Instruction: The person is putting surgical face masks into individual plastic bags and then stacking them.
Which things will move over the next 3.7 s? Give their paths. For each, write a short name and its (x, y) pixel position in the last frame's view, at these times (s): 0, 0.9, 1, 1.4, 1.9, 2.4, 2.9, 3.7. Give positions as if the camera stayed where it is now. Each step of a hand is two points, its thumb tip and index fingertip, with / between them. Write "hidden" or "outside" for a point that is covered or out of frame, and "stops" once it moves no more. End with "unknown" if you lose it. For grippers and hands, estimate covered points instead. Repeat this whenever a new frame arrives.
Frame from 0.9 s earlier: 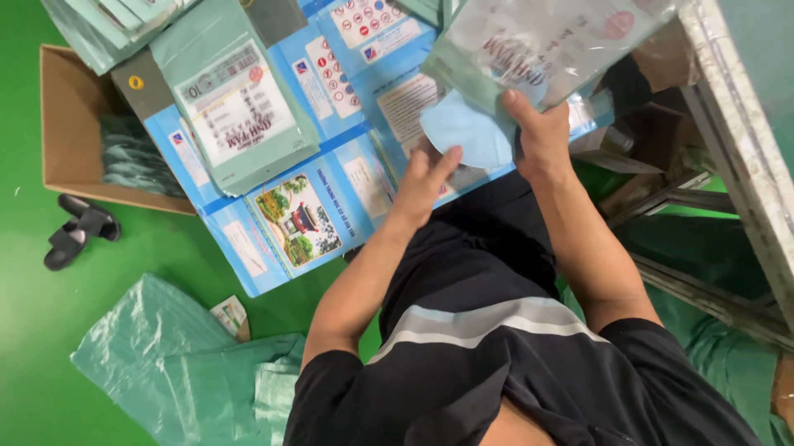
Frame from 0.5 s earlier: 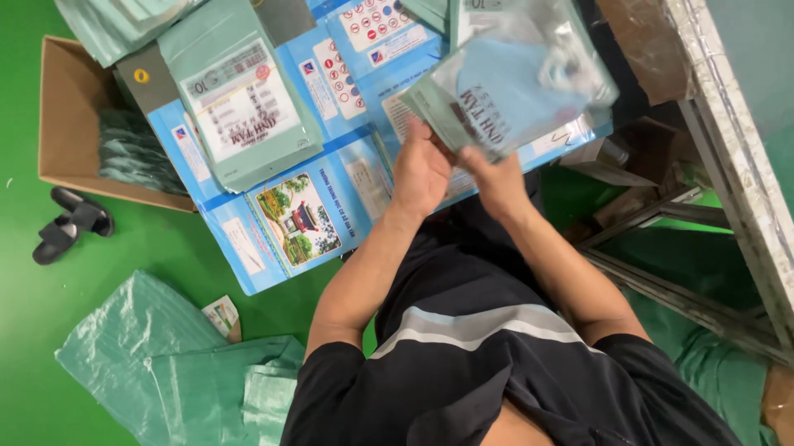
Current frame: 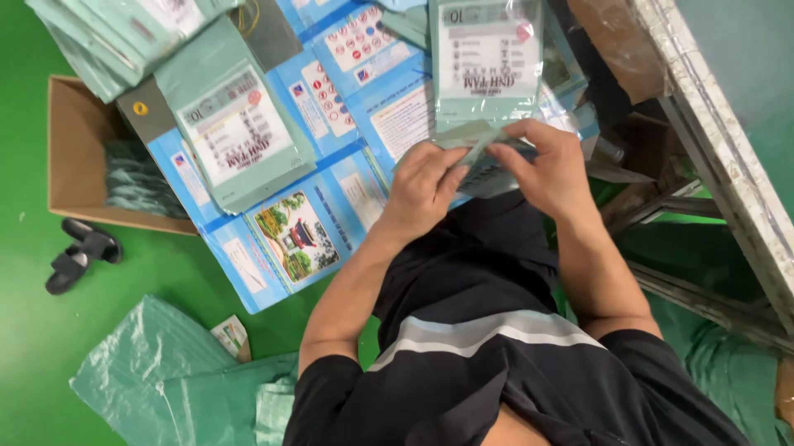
green and clear printed plastic bag: (486, 161) (471, 186) (469, 184) (479, 180) (500, 179) (491, 175) (485, 203) hidden
left hand: (463, 170)/(456, 150) (462, 176)/(456, 167) (462, 177)/(457, 165) (459, 177)/(457, 161) (460, 175)/(454, 167) (440, 176)/(435, 170) (455, 192)/(457, 186) (470, 323)/(509, 288)
right hand: (490, 152)/(501, 131) (478, 175)/(483, 169) (478, 173)/(484, 167) (494, 162)/(502, 155) (521, 157)/(532, 151) (535, 160)/(538, 145) (491, 192)/(497, 182) unknown

